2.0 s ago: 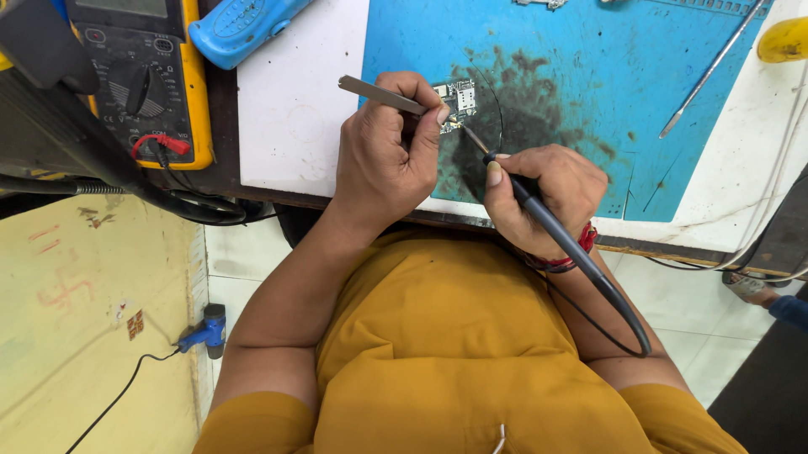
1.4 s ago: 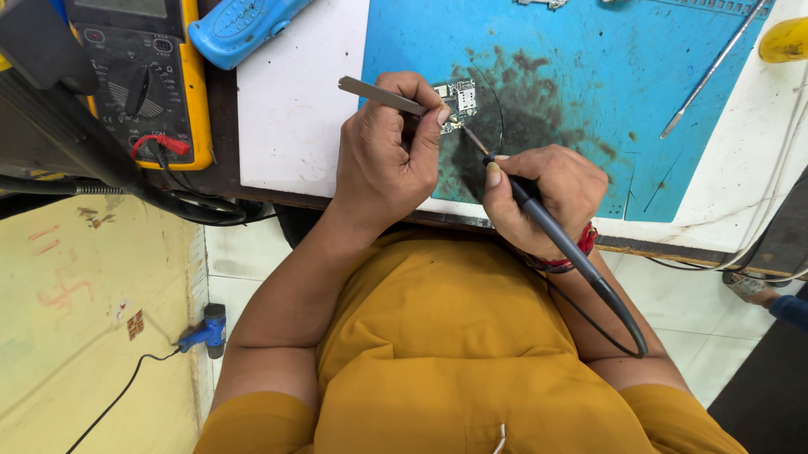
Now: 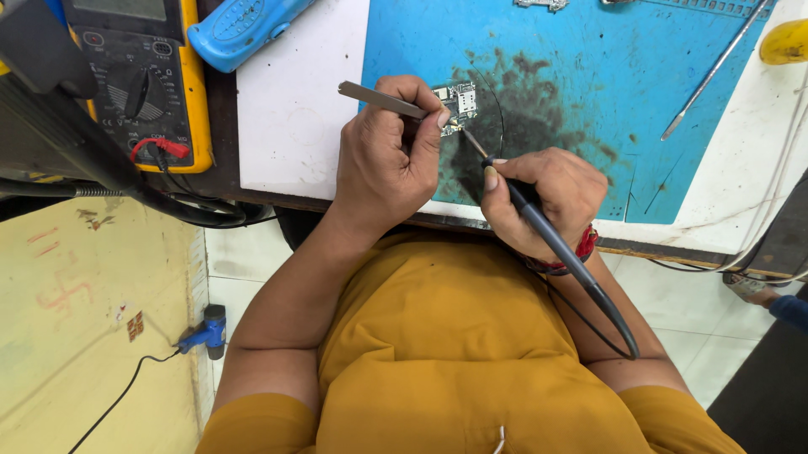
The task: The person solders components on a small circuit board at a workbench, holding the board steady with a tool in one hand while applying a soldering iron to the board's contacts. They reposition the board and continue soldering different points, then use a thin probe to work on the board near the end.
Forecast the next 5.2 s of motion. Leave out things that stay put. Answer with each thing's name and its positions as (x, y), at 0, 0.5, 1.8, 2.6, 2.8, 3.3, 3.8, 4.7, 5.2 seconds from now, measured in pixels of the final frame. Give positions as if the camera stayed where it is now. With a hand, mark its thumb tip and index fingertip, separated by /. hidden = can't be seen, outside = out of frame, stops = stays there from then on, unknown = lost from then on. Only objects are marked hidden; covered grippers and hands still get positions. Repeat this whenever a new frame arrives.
dark grey soldering iron: (530, 212) (530, 212) (530, 213) (532, 201) (545, 191) (539, 207) stops
right hand: (492, 169)/(507, 172) (492, 168)/(507, 169) (490, 168)/(507, 169) (501, 156)/(519, 154) (504, 161)/(525, 150) (498, 161)/(509, 164) stops

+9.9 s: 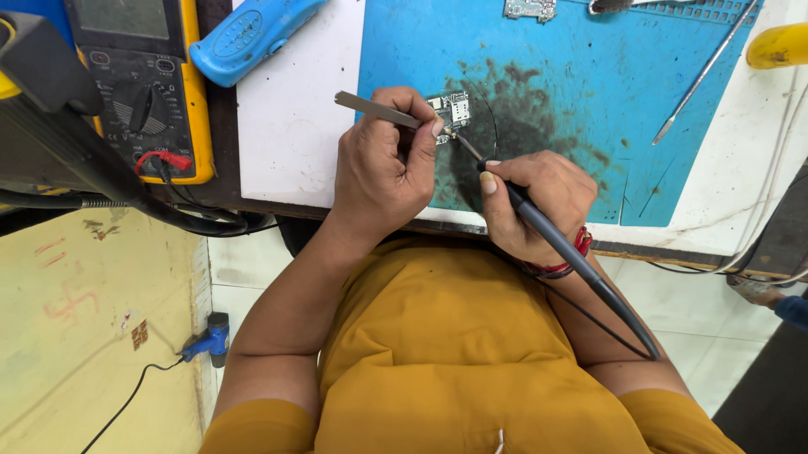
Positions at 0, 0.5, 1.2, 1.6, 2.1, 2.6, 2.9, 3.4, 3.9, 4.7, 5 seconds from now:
metal tweezers: (390, 115) (388, 115) (219, 107) hidden hidden hidden (344, 120) (362, 133) (377, 133) stops
dark grey soldering iron: (530, 213) (535, 216) (475, 159) (484, 158) (485, 158) (527, 145) (555, 175) (541, 207) (526, 208) stops
small circuit board: (449, 116) (449, 116) (433, 115) (438, 116) stops
left hand: (437, 119)/(424, 116) (437, 119)/(424, 116) (306, 74)/(283, 82) unknown
right hand: (489, 169)/(500, 172) (496, 170)/(505, 170) (439, 142)/(455, 92) (429, 149)/(466, 93) (430, 150)/(465, 97) (488, 121)/(529, 78) (512, 147)/(528, 125) (497, 168)/(507, 171) (481, 174)/(495, 176) stops

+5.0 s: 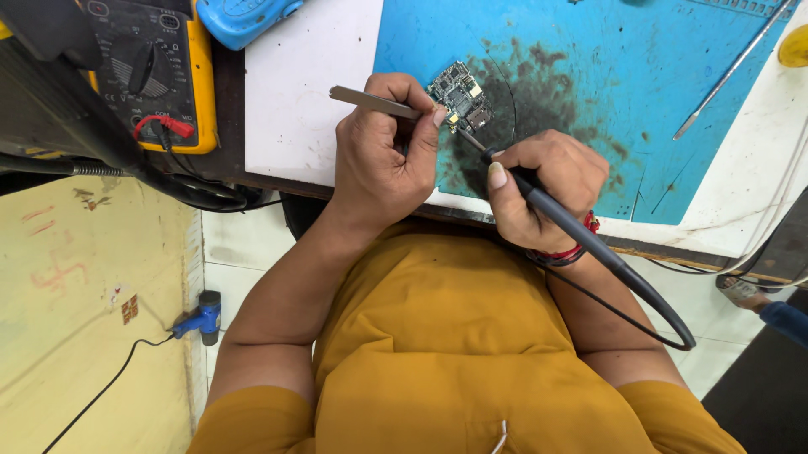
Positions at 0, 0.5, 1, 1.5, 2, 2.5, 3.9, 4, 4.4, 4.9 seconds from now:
dark grey soldering iron: (540, 201) (521, 175) (506, 150) (543, 150) (546, 202) stops
right hand: (496, 159)/(509, 163) (496, 140)/(502, 114) (482, 131)/(495, 91) (504, 142)/(555, 81) (507, 162)/(516, 164) stops

